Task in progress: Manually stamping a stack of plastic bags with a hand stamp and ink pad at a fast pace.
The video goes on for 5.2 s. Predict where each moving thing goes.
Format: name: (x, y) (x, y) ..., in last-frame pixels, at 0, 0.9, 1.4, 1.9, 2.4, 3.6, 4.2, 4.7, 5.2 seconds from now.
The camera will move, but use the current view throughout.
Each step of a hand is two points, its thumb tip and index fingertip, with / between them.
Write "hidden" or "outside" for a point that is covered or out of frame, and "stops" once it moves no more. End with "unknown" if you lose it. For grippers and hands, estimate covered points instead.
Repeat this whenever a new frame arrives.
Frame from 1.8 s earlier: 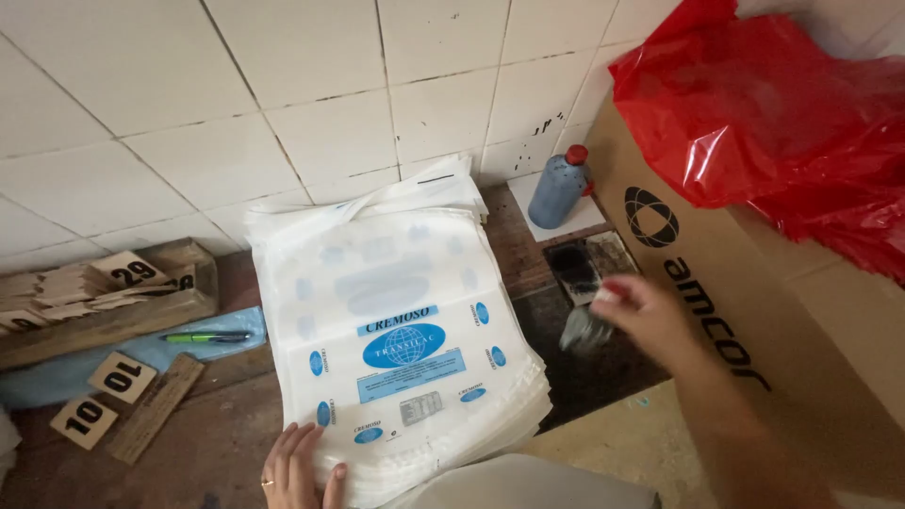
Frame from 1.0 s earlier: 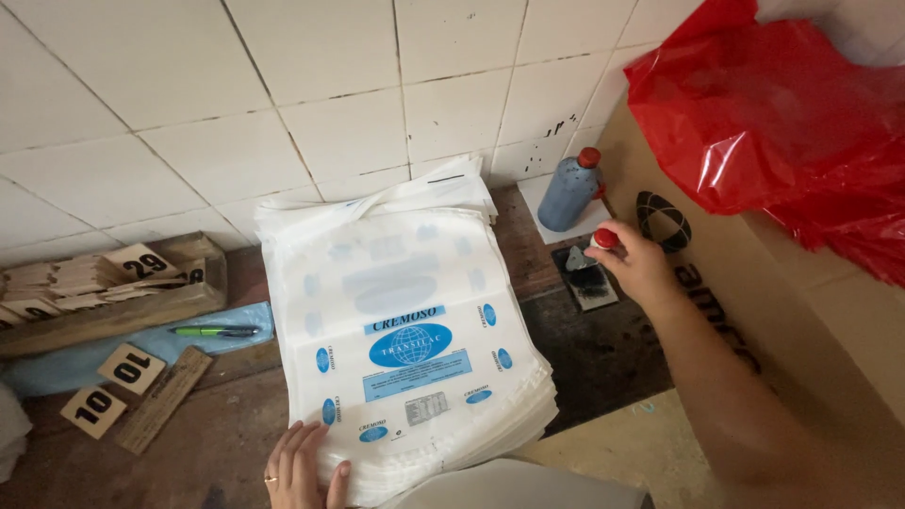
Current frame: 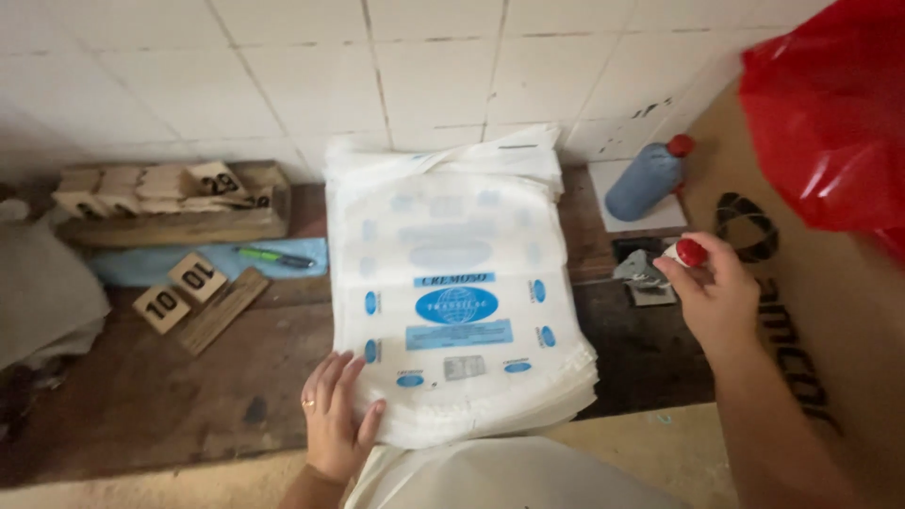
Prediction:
red-knobbed hand stamp: (656, 264) (498, 328) (499, 328) (590, 321) (546, 331) (504, 342) (582, 312) (559, 338) (525, 314)
left hand: (377, 403)/(359, 363) (488, 424)/(494, 386) (488, 423)/(494, 384) (477, 405)/(484, 381) (478, 393)/(485, 383) (436, 351)/(436, 341) (469, 398)/(470, 375) (449, 358)/(451, 357) (469, 396)/(479, 388)
right hand: (661, 264)/(687, 242) (487, 346)/(501, 314) (491, 342)/(505, 316) (601, 326)/(629, 294) (543, 345)/(566, 309) (495, 353)/(507, 323) (598, 317)/(619, 282) (563, 346)/(581, 312) (524, 315)/(538, 284)

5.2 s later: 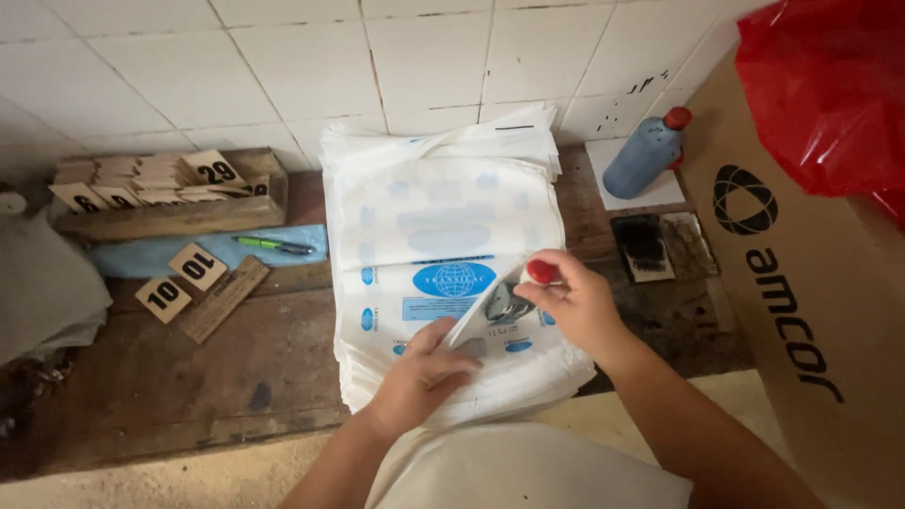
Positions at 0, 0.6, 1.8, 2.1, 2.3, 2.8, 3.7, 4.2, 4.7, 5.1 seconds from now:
red-knobbed hand stamp: (520, 291) (584, 283) (506, 261) (496, 276) (490, 280) (488, 279) (500, 275) (641, 274) (726, 309) (729, 243)
left hand: (468, 374)/(478, 366) (462, 355)/(464, 351) (464, 364)/(483, 337) (467, 363)/(481, 338) (467, 363)/(480, 341) (465, 363)/(478, 342) (467, 363)/(481, 341) (460, 354)/(469, 341) (468, 289)/(467, 266) (457, 318)/(471, 278)
right hand: (520, 292)/(533, 261) (597, 281)/(617, 250) (527, 229)/(522, 235) (484, 285)/(493, 254) (482, 286)/(490, 254) (481, 287)/(489, 253) (494, 270)/(504, 242) (669, 273)/(682, 248) (764, 307)/(784, 290) (726, 248)/(752, 225)

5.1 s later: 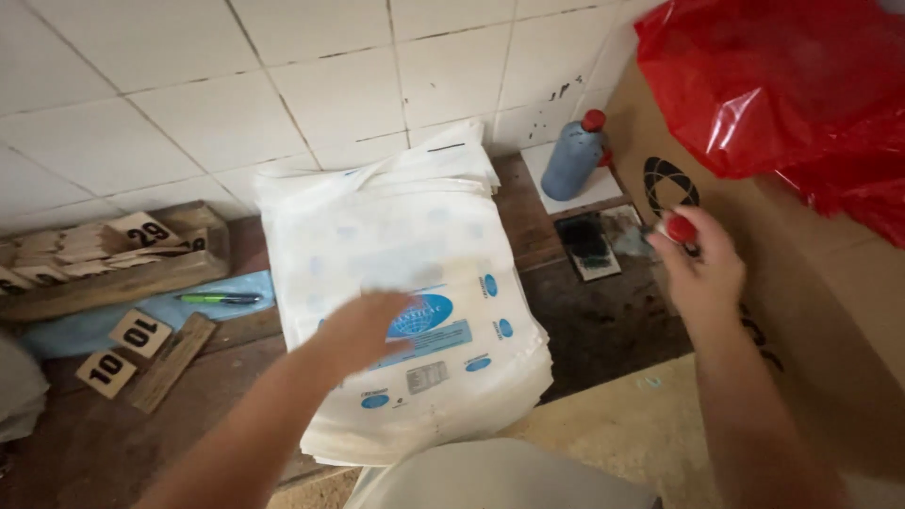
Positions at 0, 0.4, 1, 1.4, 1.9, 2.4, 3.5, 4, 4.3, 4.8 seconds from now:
red-knobbed hand stamp: (655, 235) (596, 216) (509, 307) (449, 336) (531, 306) (455, 347) (511, 325) (454, 350) (478, 305) (531, 317)
left hand: (409, 345)/(419, 302) (378, 448)/(394, 404) (411, 434)/(417, 394) (406, 404)/(418, 380) (407, 385)/(407, 380) (378, 352)/(385, 348) (396, 396)/(380, 394) (366, 369)/(370, 355) (406, 419)/(408, 394) (393, 377)/(390, 382)
right hand: (652, 240)/(673, 214) (597, 217)/(608, 191) (510, 315)/(520, 279) (442, 354)/(452, 324) (547, 315)/(570, 270) (447, 358)/(454, 331) (527, 330)/(539, 290) (448, 361)/(453, 330) (486, 306)/(493, 274) (548, 315)/(557, 282)

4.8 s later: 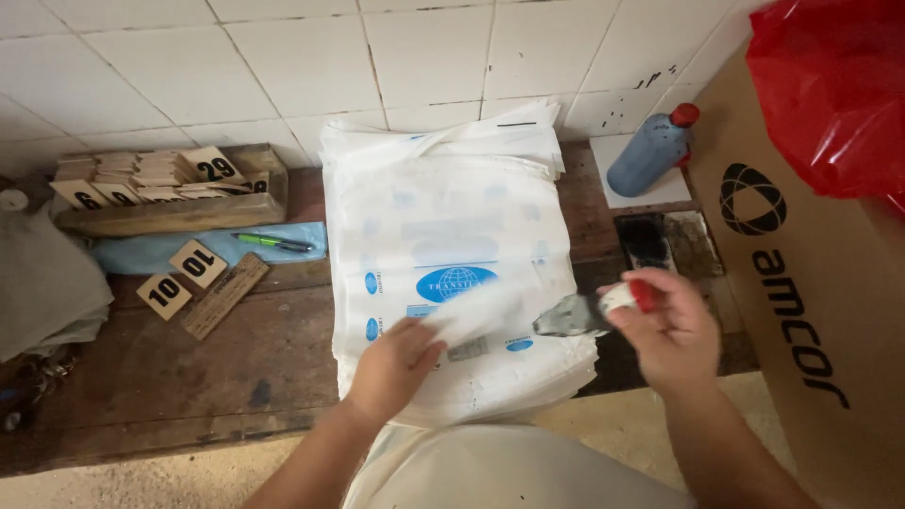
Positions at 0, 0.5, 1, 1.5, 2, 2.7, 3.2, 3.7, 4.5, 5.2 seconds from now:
red-knobbed hand stamp: (593, 308) (506, 301) (599, 295) (559, 321) (528, 280) (512, 320) (611, 237) (666, 218) (623, 243) (540, 282)
left hand: (437, 345)/(433, 350) (435, 310)/(438, 265) (429, 364)/(433, 341) (425, 319)/(427, 311) (391, 373)/(402, 342) (350, 268)/(339, 231) (375, 373)/(391, 356) (380, 347)/(381, 345) (335, 253)/(320, 239) (373, 355)/(383, 352)
right hand: (611, 309)/(626, 277) (497, 314)/(508, 286) (612, 296)/(633, 258) (560, 334)/(583, 290) (526, 283)/(541, 252) (504, 334)/(518, 306) (622, 230)/(642, 207) (667, 217)/(685, 193) (623, 244)/(653, 217) (547, 287)/(569, 247)

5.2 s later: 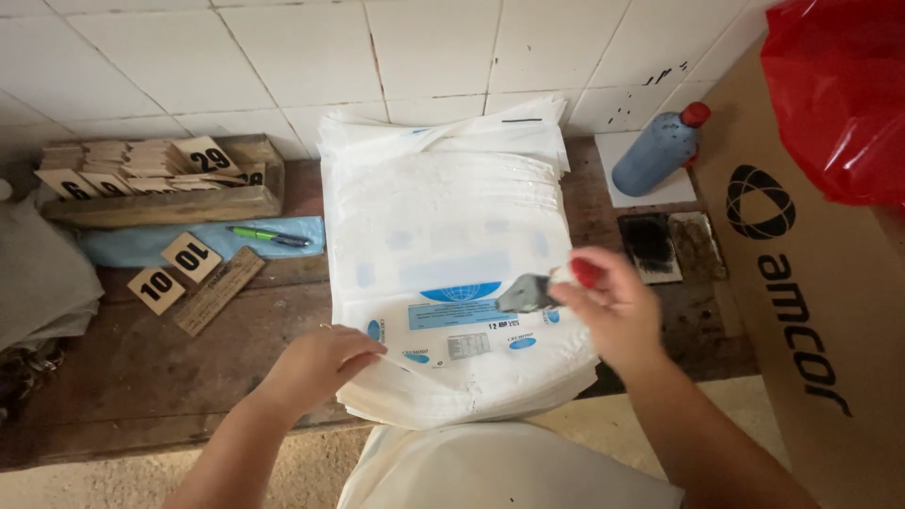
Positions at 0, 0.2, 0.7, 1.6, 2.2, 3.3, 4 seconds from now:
red-knobbed hand stamp: (546, 287) (585, 299) (602, 326) (572, 298) (607, 314) (593, 309) (538, 329)
left hand: (372, 357)/(382, 353) (376, 349)/(376, 341) (397, 334)/(394, 339) (404, 378)/(409, 351) (431, 359)/(439, 353) (443, 370)/(446, 364) (427, 342)/(431, 342)
right hand: (553, 293)/(576, 252) (598, 302)/(621, 263) (613, 343)/(638, 299) (592, 296)/(603, 266) (634, 314)/(646, 285) (616, 309)/(631, 279) (524, 340)/(545, 304)

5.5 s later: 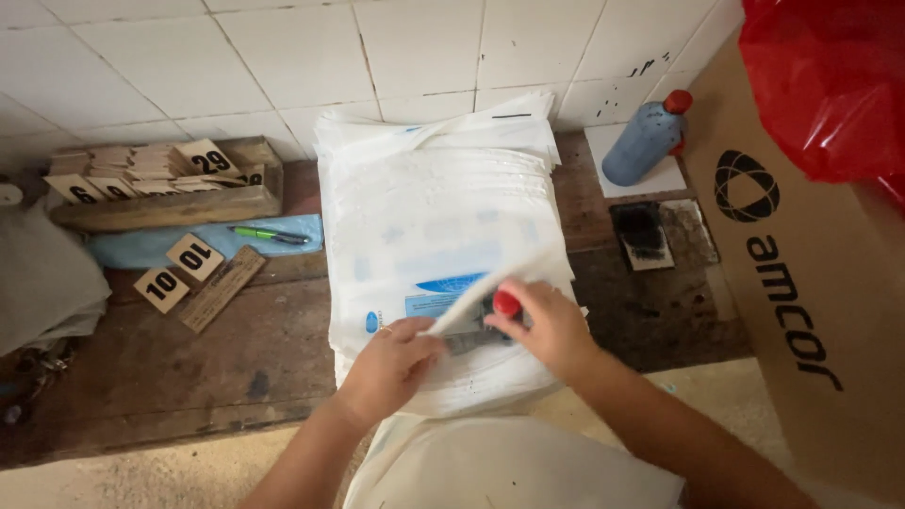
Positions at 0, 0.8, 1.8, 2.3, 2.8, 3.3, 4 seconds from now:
red-knobbed hand stamp: (498, 307) (568, 307) (616, 234) (661, 207) (681, 186) (517, 301) (599, 283)
left hand: (427, 354)/(443, 352) (427, 340)/(426, 352) (432, 379)/(444, 356) (431, 361)/(437, 355) (407, 257)/(418, 249) (439, 364)/(454, 330) (388, 391)/(413, 359)
right hand: (488, 324)/(503, 307) (583, 311)/(595, 275) (630, 232)/(651, 198) (659, 207)/(679, 182) (695, 181)/(726, 161) (511, 314)/(521, 283) (616, 287)/(633, 250)

